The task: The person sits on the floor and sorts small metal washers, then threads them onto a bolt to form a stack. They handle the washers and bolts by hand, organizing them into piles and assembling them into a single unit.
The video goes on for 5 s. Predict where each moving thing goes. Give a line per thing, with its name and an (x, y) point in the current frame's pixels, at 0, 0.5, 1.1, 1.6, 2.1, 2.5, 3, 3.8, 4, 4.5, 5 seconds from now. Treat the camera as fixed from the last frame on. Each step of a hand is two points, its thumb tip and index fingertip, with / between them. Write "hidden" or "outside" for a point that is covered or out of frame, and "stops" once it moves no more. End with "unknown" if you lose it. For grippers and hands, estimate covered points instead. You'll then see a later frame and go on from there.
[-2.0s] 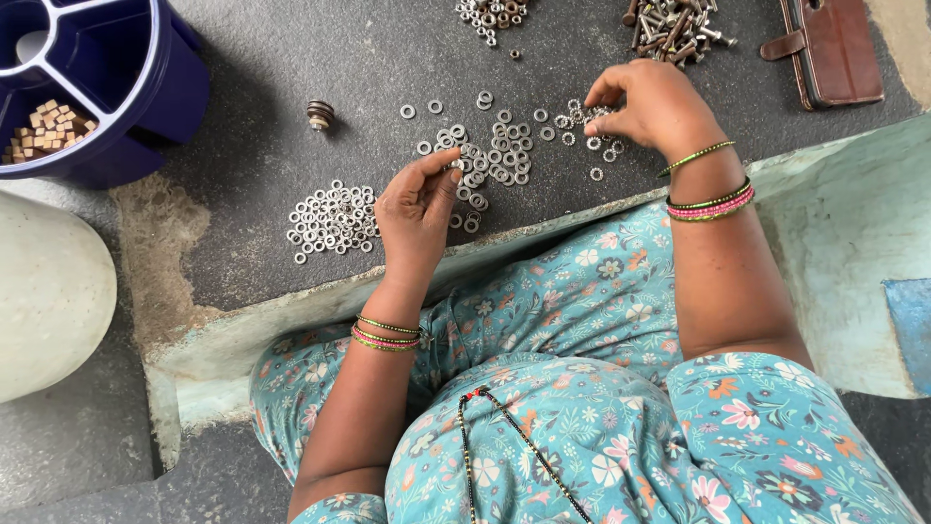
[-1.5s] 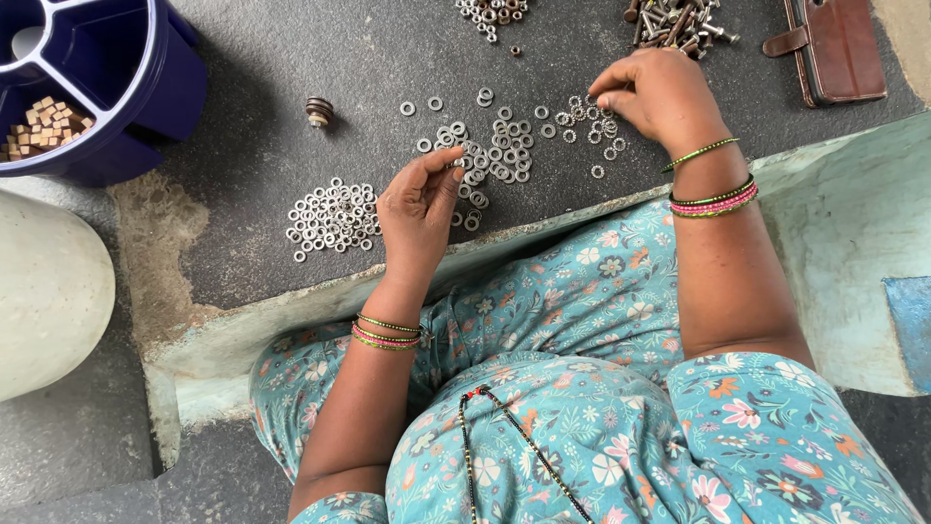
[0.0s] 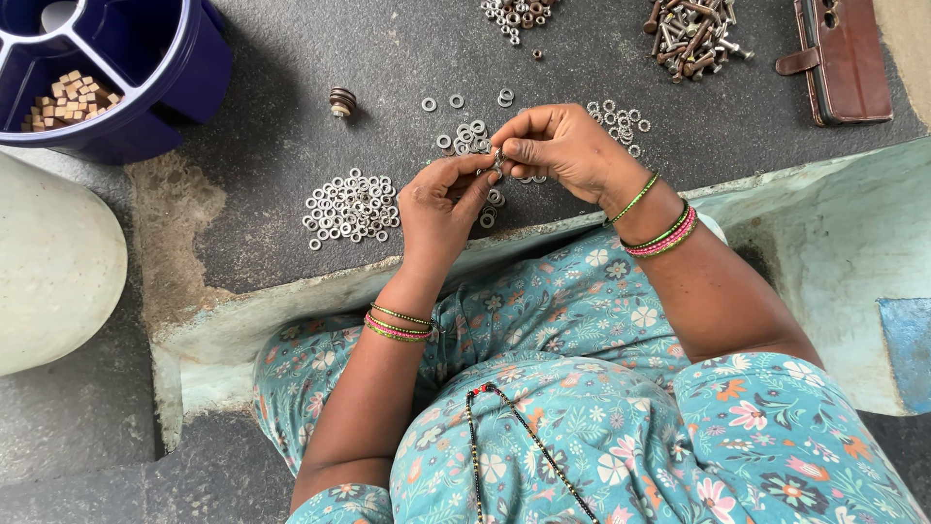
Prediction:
silver bolt with stacked washers: (493, 163) (492, 162) (483, 164) (491, 172) (491, 174) (492, 172) (494, 175) (490, 189) stops
left hand: (492, 174)/(488, 160) (492, 172)/(485, 158) (488, 171)/(481, 157) (493, 182)/(479, 157) (492, 182)/(480, 171) (494, 185)/(482, 164) (497, 186)/(488, 162) (498, 197)/(480, 182) (496, 197)/(481, 182) (496, 196)/(483, 182) (499, 199)/(488, 183)
right hand: (508, 147)/(498, 143) (506, 154)/(491, 146) (514, 163)/(499, 147) (507, 176)/(479, 132) (503, 180)/(485, 125) (501, 170)/(487, 127) (509, 177)/(487, 123) (515, 49)/(503, 23) (507, 46)/(499, 3) (514, 44)/(503, 23) (493, 44)/(482, 18)

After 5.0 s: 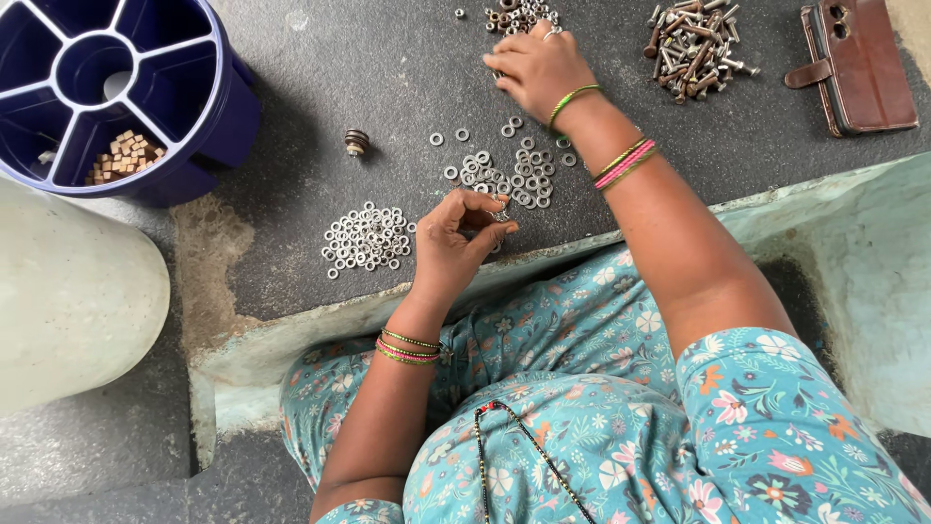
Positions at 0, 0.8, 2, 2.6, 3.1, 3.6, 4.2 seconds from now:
silver bolt with stacked washers: (502, 214) (500, 214) (475, 203) (468, 201) (468, 194) stops
small hex nut: hidden (516, 54) (478, 189) (474, 189) (472, 180) (478, 185) (480, 188)
left hand: (507, 225)/(495, 211) (504, 222)/(496, 209) (473, 214)/(468, 193) (468, 212)/(464, 190) (462, 205)/(459, 187) (465, 200)/(468, 179) (471, 205)/(469, 186)
right hand: (498, 82)/(487, 61) (552, 54)/(523, 53) (493, 190)/(489, 180) (475, 192)/(476, 174) (478, 181)/(478, 169) (486, 194)/(480, 172) (485, 195)/(477, 175)

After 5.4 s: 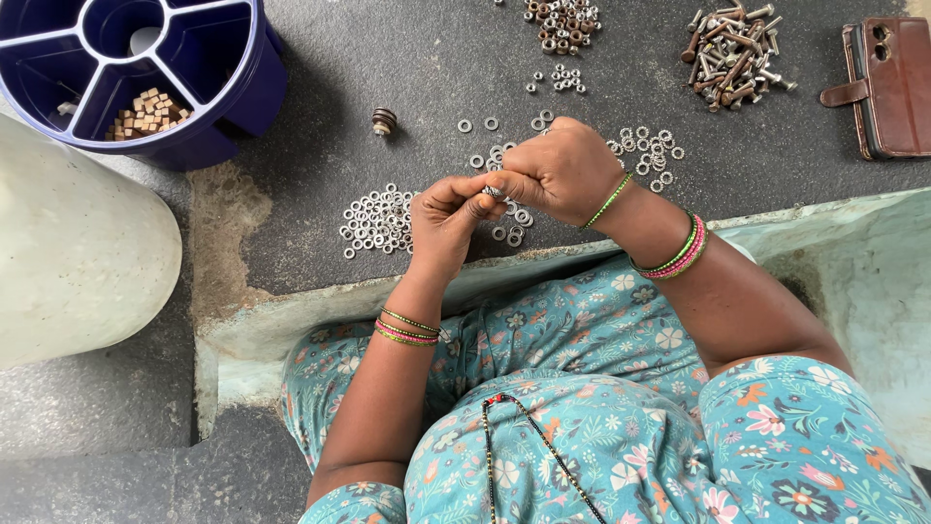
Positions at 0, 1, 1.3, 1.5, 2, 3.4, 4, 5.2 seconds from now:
silver bolt with stacked washers: (495, 192) (456, 114) (394, 76) stops
bunch of toothed metal washers: hidden hidden hidden hidden hidden (649, 154) (653, 148) (664, 141)
left hand: (490, 195)/(493, 184) (471, 177)/(478, 169) (493, 188)/(499, 187) (491, 188)/(496, 188) (506, 196)/(509, 179) (515, 199)/(515, 189) stops
right hand: (489, 187)/(528, 184) (462, 104)/(468, 118) (619, 43)/(603, 48) (716, 62)/(713, 51) (653, 78)/(664, 75) (642, 181)/(641, 133) (646, 176)/(644, 134) (660, 151)/(655, 129)

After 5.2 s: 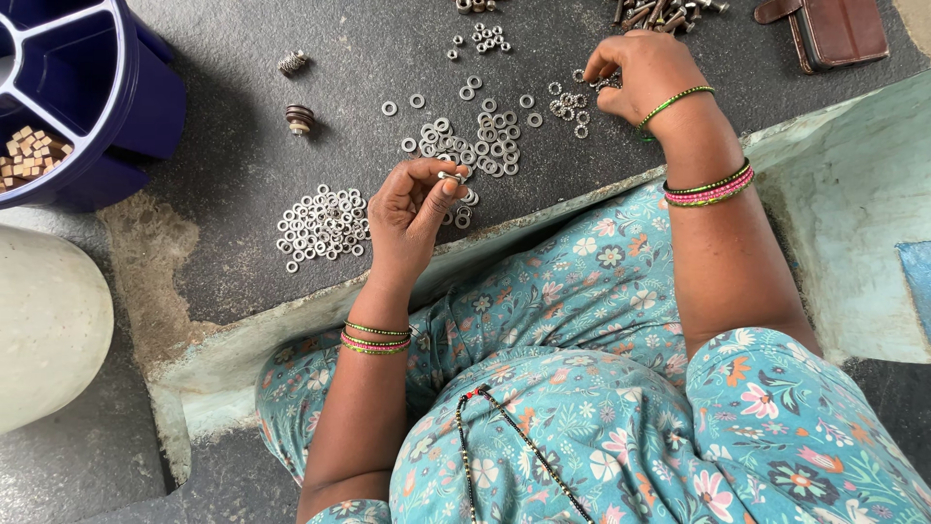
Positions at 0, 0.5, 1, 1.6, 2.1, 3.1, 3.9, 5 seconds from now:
bunch of toothed metal washers: (607, 83) (607, 83) (608, 87) (608, 80) (603, 85) (597, 50) (473, 168) (466, 171)
right hand: (604, 94)/(595, 71) (603, 97)/(596, 70) (602, 103)/(596, 87) (609, 84)/(596, 69) (606, 92)/(594, 74) (603, 36)/(601, 29) (482, 163)/(464, 150) (479, 168)/(470, 159)

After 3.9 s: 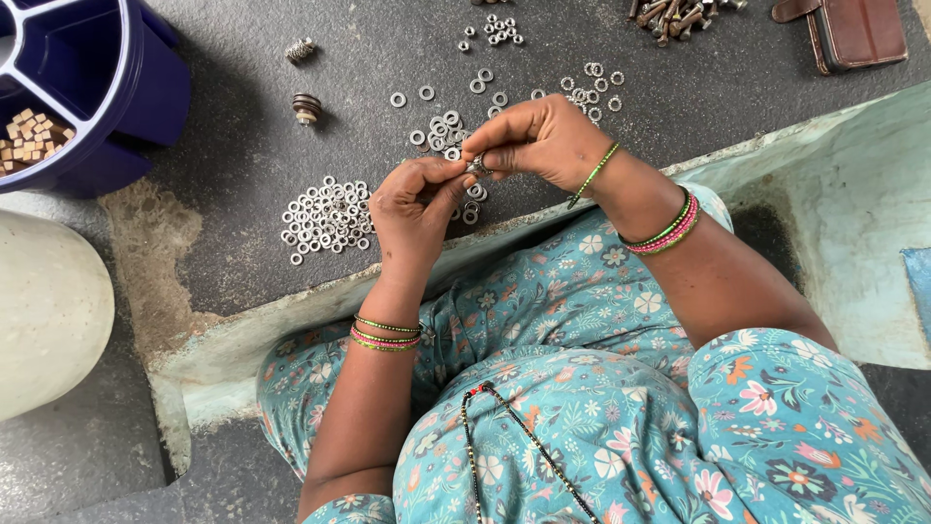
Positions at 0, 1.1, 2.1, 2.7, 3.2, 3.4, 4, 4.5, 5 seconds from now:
left hand: (468, 178)/(458, 169) (462, 174)/(453, 162) (465, 175)/(454, 155) (465, 176)/(446, 151) (472, 180)/(461, 168) (470, 178)/(459, 166) (466, 178)/(455, 149) (464, 172)/(458, 156) (465, 172)/(460, 157)
right hand: (489, 158)/(470, 145) (485, 163)/(476, 154) (474, 152)/(468, 153) (490, 141)/(480, 131) (478, 154)/(475, 139) (475, 158)/(471, 142) (454, 165)/(475, 151) (572, 113)/(575, 64) (567, 98)/(570, 79)

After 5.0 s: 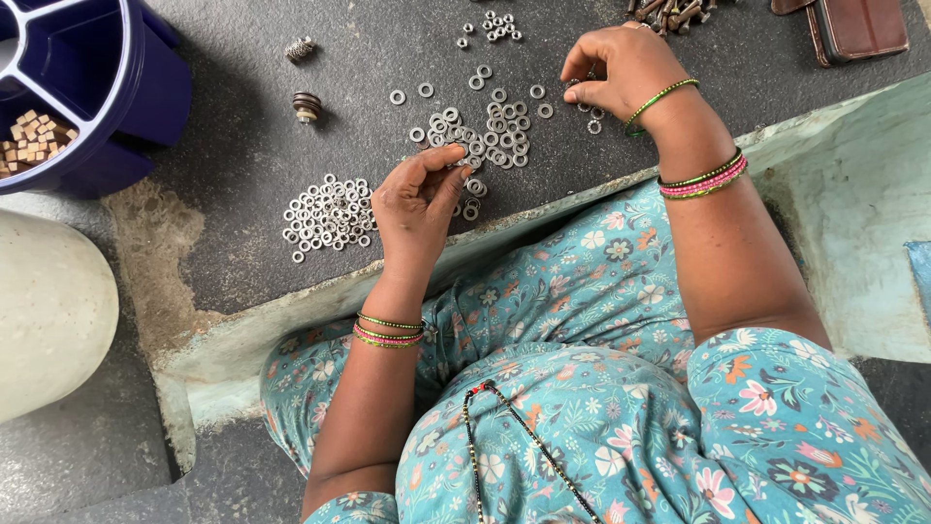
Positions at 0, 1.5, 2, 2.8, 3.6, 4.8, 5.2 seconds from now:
silver bolt: (465, 160) (468, 164) (468, 165) (464, 173) (448, 164) (438, 157) (453, 166)
small steel hex nut: hidden hidden (521, 56) (469, 176) (453, 166) (450, 155) (460, 167)
left hand: (464, 170)/(458, 155) (470, 174)/(459, 154) (478, 179)/(463, 157) (476, 184)/(462, 163) (457, 175)/(434, 140) (438, 168)/(400, 153) (455, 174)/(426, 156)
right hand: (567, 93)/(570, 74) (530, 46)/(516, 11) (523, 61)/(526, 50) (486, 187)/(477, 176) (467, 179)/(468, 161) (483, 166)/(452, 100) (470, 175)/(451, 157)

